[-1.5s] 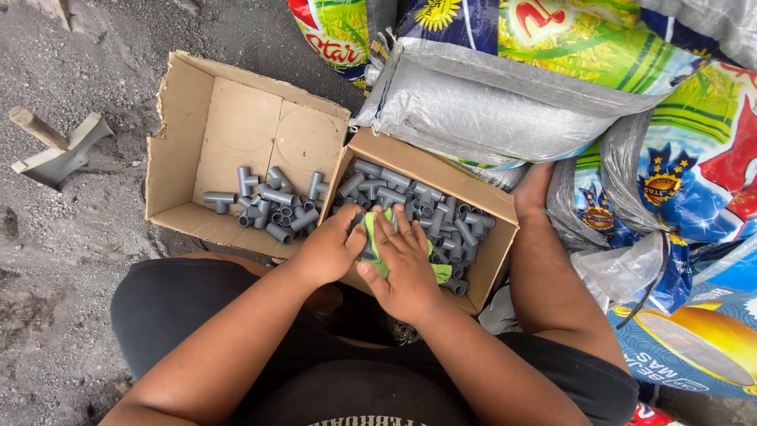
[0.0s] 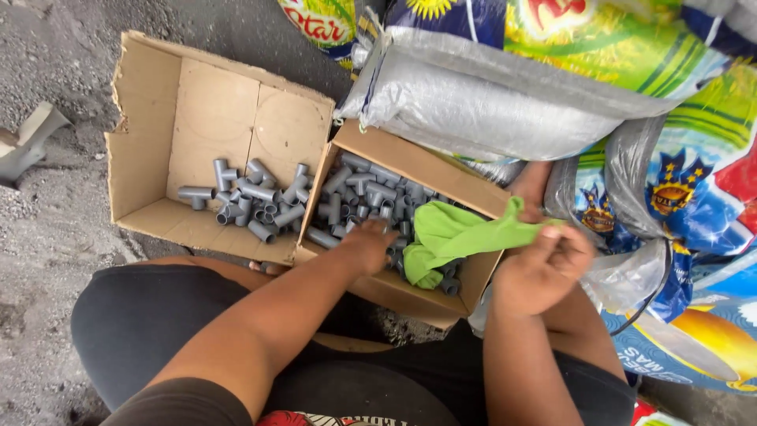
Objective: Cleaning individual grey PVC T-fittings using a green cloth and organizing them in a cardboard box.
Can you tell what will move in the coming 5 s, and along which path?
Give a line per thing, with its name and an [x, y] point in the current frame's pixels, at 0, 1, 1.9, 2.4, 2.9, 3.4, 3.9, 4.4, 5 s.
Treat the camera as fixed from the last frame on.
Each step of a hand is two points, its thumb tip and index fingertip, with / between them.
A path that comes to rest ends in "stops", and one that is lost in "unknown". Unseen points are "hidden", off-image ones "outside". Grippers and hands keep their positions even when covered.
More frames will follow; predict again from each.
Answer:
green cloth: [455, 237] [432, 241] [408, 245] [407, 261] [417, 266] [418, 270] [414, 264] [417, 262] [418, 269]
grey PVC T-fitting: hidden hidden [388, 270] [387, 284] [377, 275] [364, 256] [362, 267] [363, 259] [363, 254]
left hand: [391, 259]/[397, 235] [372, 227]/[366, 215] [386, 253]/[391, 270] [389, 268]/[390, 273] [380, 258]/[379, 252] [354, 253]/[355, 250] [363, 257]/[363, 260] [374, 271]/[368, 249] [364, 255]/[363, 255]
right hand: [555, 228]/[561, 230] [456, 219]/[457, 214] [403, 255]/[400, 248] [411, 270]/[402, 257] [391, 279]/[394, 270] [359, 293]/[354, 282] [376, 281]/[372, 267] [385, 284]/[381, 253] [362, 301]/[388, 240]

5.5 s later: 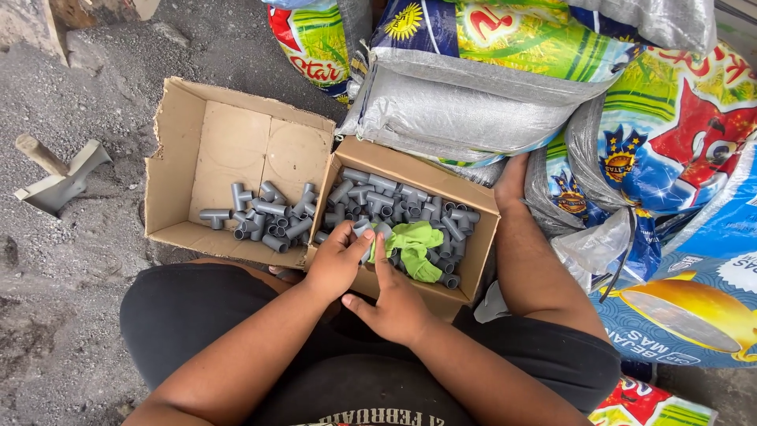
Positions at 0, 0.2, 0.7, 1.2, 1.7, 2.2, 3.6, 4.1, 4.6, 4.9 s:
grey PVC T-fitting: [371, 235] [373, 235] [376, 235] [377, 234] [372, 238] [385, 227] stops
left hand: [363, 232]/[363, 243] [369, 232]/[369, 238] [379, 242]/[377, 239] [377, 238]/[376, 239] [364, 235]/[370, 246] [374, 234]/[381, 233] [370, 231]/[381, 239] [370, 232]/[380, 237] [366, 234]/[377, 240] [371, 232]/[380, 230]
right hand: [343, 300]/[382, 234] [356, 283]/[396, 222] [362, 287]/[382, 232] [384, 260]/[382, 236] [394, 246]/[391, 228] [381, 259]/[382, 253] [400, 245]/[397, 241] [399, 247]/[393, 240] [385, 260]/[384, 257] [384, 264]/[377, 265]

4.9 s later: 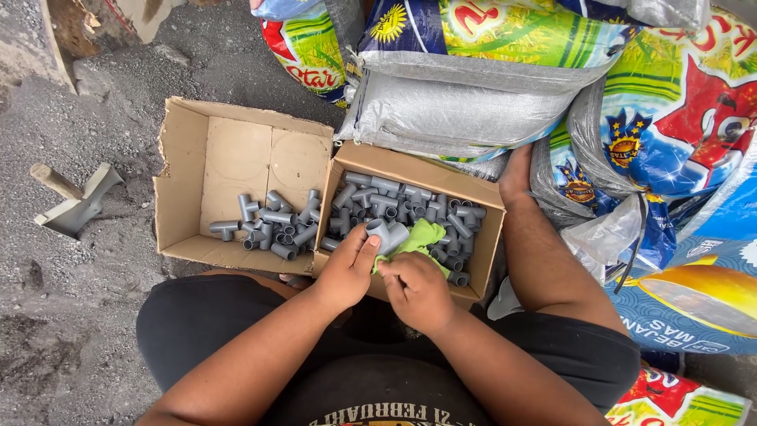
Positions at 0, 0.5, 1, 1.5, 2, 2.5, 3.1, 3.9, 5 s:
green cloth: [420, 239] [418, 232] [407, 220] [424, 229] [421, 228] stops
right hand: [386, 268]/[379, 269] [398, 246]/[394, 239] [405, 239]/[401, 235] [391, 256]/[382, 253] [393, 251]/[385, 250] [392, 253]/[382, 253] [385, 258]/[374, 252] [402, 250]/[392, 237] [393, 253]/[389, 237]

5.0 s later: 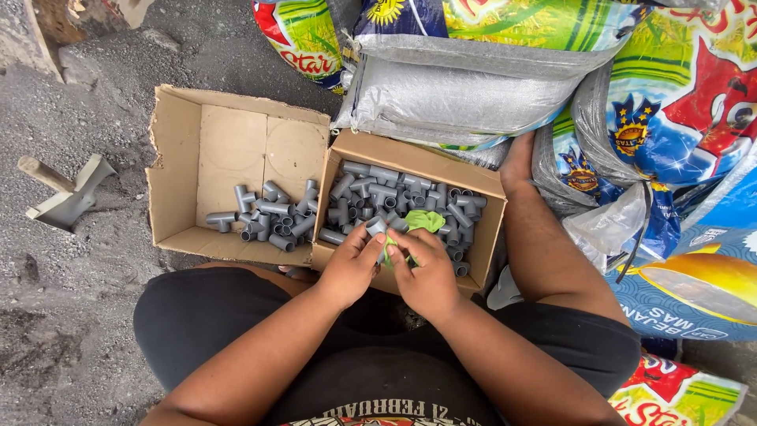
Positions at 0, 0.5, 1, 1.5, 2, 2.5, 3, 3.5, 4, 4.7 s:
green cloth: [419, 225] [415, 226] [420, 223] [422, 221] [406, 235] [404, 255] [407, 245] [407, 226] stops
left hand: [379, 235]/[388, 232] [371, 230]/[385, 239] [374, 224]/[386, 235] [374, 228]/[386, 238] [375, 227]/[389, 236] [388, 239]/[385, 225] [395, 247]/[378, 226] [384, 245]/[379, 236] [355, 234]/[368, 261] [360, 232]/[353, 235]
right hand: [393, 245]/[389, 229] [398, 240]/[391, 223] [396, 245]/[388, 230] [391, 251]/[379, 244] [400, 228]/[396, 213] [405, 217]/[394, 207] [407, 213]/[414, 216] [396, 242]/[389, 225] [382, 245]/[374, 232] [378, 243]/[375, 238]

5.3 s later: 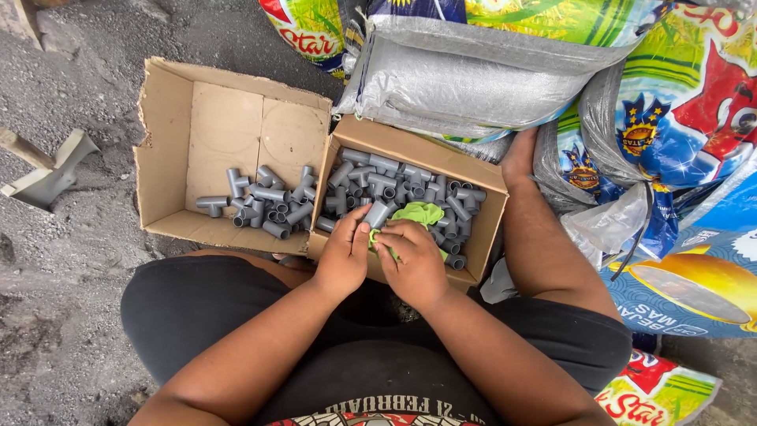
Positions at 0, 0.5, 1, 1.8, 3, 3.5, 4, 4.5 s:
green cloth: [413, 218] [399, 232] [406, 222] [415, 217] [418, 223] [430, 216] stops
grey PVC T-fitting: [375, 218] [376, 220] [371, 222] [376, 222] [383, 225] [391, 233] [385, 236] [378, 231]
left hand: [362, 223]/[368, 203] [361, 225]/[372, 206] [376, 225]/[371, 211] [370, 221]/[382, 221] [378, 239]/[380, 209] [388, 245]/[396, 223] [394, 245]/[386, 223] [385, 241]/[374, 209]
right hand: [376, 241]/[376, 235] [387, 230]/[391, 223] [389, 227]/[390, 224] [379, 237]/[376, 232] [402, 229]/[397, 216] [400, 245]/[387, 240] [406, 232]/[394, 221] [392, 237]/[377, 224]

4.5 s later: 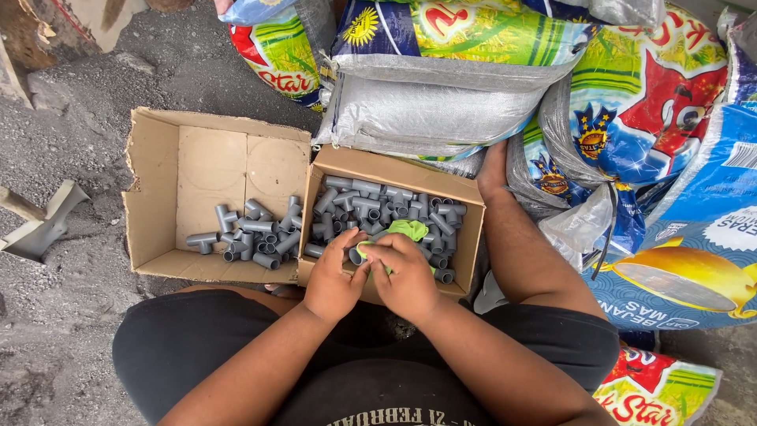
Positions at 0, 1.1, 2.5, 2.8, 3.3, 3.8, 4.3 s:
green cloth: [403, 232] [400, 230] [398, 229] [402, 229] [401, 233] [396, 238] [381, 245]
grey PVC T-fitting: [361, 252] [361, 251] [362, 258] [361, 252] [348, 238] [350, 244] [341, 235]
left hand: [369, 261]/[355, 231] [370, 260]/[361, 236] [373, 263]/[366, 257] [376, 261]/[357, 246] [347, 233]/[353, 226] [338, 225]/[351, 229] [334, 224]/[334, 222]
right hand: [374, 257]/[358, 245] [377, 243]/[366, 234] [379, 249]/[360, 243] [383, 244]/[366, 234] [373, 250]/[356, 238] [361, 258]/[348, 259] [374, 246]/[366, 248]

